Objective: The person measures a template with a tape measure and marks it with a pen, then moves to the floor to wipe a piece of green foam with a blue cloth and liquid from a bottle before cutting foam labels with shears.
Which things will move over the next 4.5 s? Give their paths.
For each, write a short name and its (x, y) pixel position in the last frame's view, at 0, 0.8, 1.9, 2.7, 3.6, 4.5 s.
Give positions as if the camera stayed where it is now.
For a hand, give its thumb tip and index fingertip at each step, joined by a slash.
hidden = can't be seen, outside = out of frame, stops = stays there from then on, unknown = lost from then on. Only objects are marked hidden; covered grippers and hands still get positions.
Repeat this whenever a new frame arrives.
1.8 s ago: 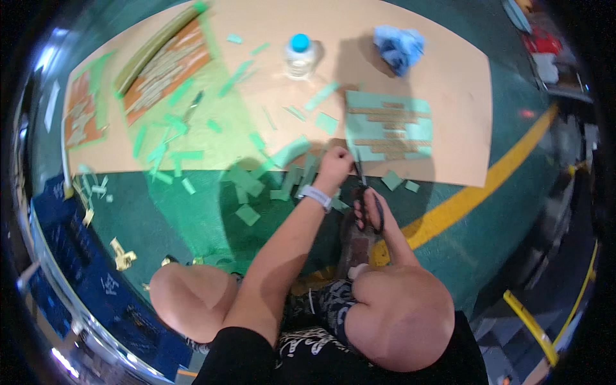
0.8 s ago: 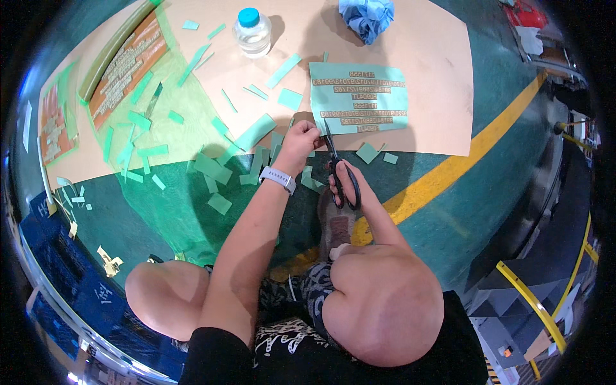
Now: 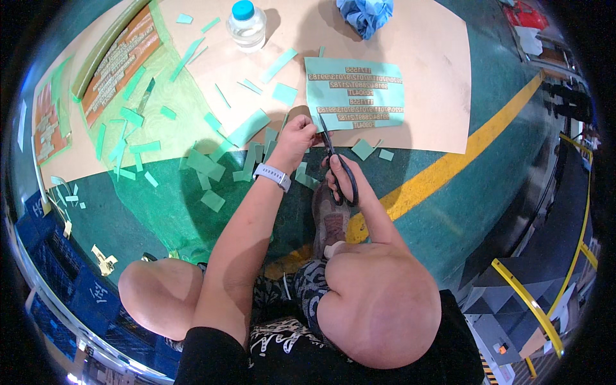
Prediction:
black-handled shears: (333, 158) (333, 156) (330, 152) (323, 145) (351, 169) (350, 164)
right hand: (333, 155)/(325, 168) (331, 151)/(326, 168) (326, 146)/(322, 163) (318, 142)/(316, 160) (353, 166)/(341, 177) (349, 162)/(340, 173)

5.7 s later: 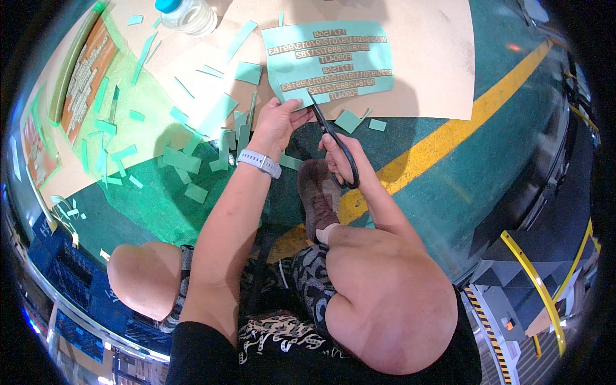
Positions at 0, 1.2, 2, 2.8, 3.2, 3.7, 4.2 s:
black-handled shears: (331, 138) (324, 133) (346, 151) (345, 144) (344, 140) (344, 141) (338, 136)
left hand: (300, 98)/(299, 94) (296, 100)/(295, 95) (308, 95)/(293, 88) (305, 98)/(294, 91) (307, 98)/(294, 92) (313, 110)/(308, 110) (314, 95)/(310, 94)
right hand: (323, 135)/(323, 151) (318, 129)/(318, 148) (347, 152)/(336, 160) (342, 144)/(335, 152) (340, 142)/(335, 150) (337, 142)/(334, 152) (332, 139)/(335, 152)

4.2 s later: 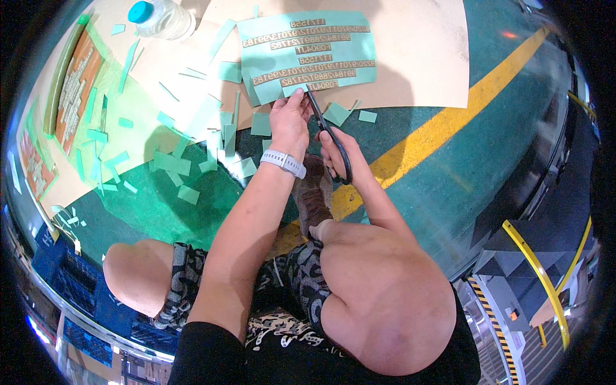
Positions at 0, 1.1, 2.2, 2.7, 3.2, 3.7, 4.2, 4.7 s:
black-handled shears: (326, 130) (325, 142) (347, 130) (349, 131) (330, 128) (336, 130) stops
green foam sheet with brown lettering: (307, 56) (305, 54) (311, 51) (312, 55) (293, 55) (302, 54) stops
left hand: (300, 90)/(297, 89) (284, 84)/(283, 82) (321, 80)/(317, 78) (335, 86)/(335, 86) (306, 83)/(306, 83) (314, 85)/(313, 83) stops
right hand: (320, 133)/(324, 146) (319, 149)/(319, 154) (343, 128)/(340, 141) (353, 125)/(348, 141) (334, 126)/(323, 137) (329, 129)/(328, 144) stops

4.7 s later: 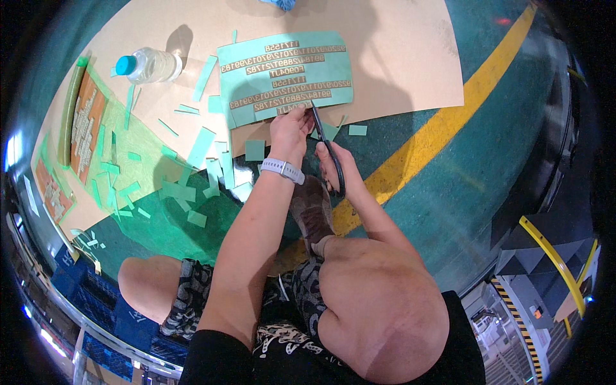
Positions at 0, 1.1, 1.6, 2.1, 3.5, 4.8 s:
black-handled shears: (326, 146) (372, 160) (338, 171) (337, 171) (339, 158) (371, 152)
green foam sheet with brown lettering: (285, 77) (283, 74) (282, 74) (291, 79) (295, 83) (323, 78)
left hand: (302, 105)/(302, 102) (290, 102)/(295, 99) (306, 106)/(304, 107) (318, 109)/(317, 108) (324, 113)/(324, 113) (360, 109)/(355, 98)
right hand: (318, 145)/(321, 160) (372, 162)/(359, 161) (336, 170)/(325, 171) (337, 168)/(325, 174) (337, 150)/(328, 165) (366, 138)/(348, 139)

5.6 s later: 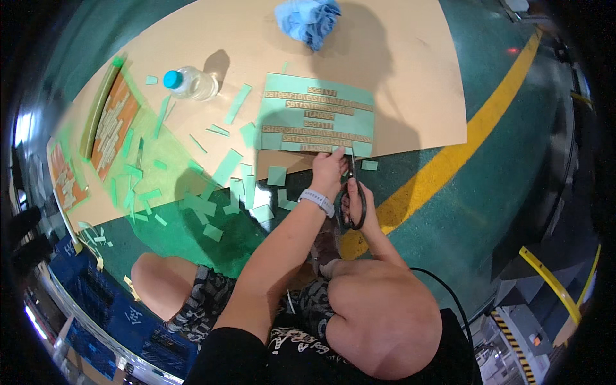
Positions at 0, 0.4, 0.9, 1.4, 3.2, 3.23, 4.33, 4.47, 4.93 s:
black-handled shears: (353, 186) (391, 187) (405, 131) (386, 149) (526, 220) (528, 223) (288, 215) (263, 295) hidden
green foam sheet with brown lettering: (317, 116) (313, 117) (324, 106) (317, 101) stops
left hand: (343, 147)/(342, 146) (335, 149)/(334, 142) (345, 137)/(350, 123) (302, 124)/(305, 121) (297, 197)/(294, 187) (274, 204)/(272, 190) (120, 345)/(109, 333) outside/(172, 377) unknown
right hand: (350, 181)/(343, 190) (387, 188)/(380, 185) (386, 128)/(392, 123) (372, 147)/(376, 141) (534, 241)/(526, 203) (537, 240)/(532, 205) (280, 230)/(293, 220) (364, 339)/(349, 328) unknown

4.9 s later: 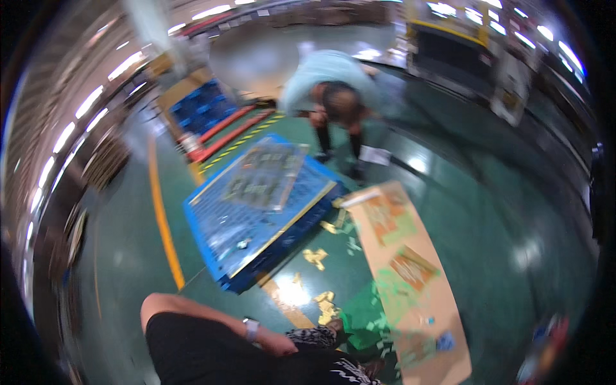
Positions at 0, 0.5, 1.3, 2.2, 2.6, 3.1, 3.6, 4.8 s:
black-handled shears: (389, 356) (350, 361) hidden (404, 376) (397, 366) (390, 366) stops
left hand: (285, 358)/(290, 357) (256, 381)/(267, 370) (322, 371)/(325, 371) (395, 351)/(392, 351) (400, 350)/(399, 346) (399, 351)/(398, 351) stops
right hand: (403, 354)/(398, 353) (352, 379)/(350, 369) outside (401, 375)/(401, 375) (395, 365)/(394, 366) (390, 366)/(385, 366) stops

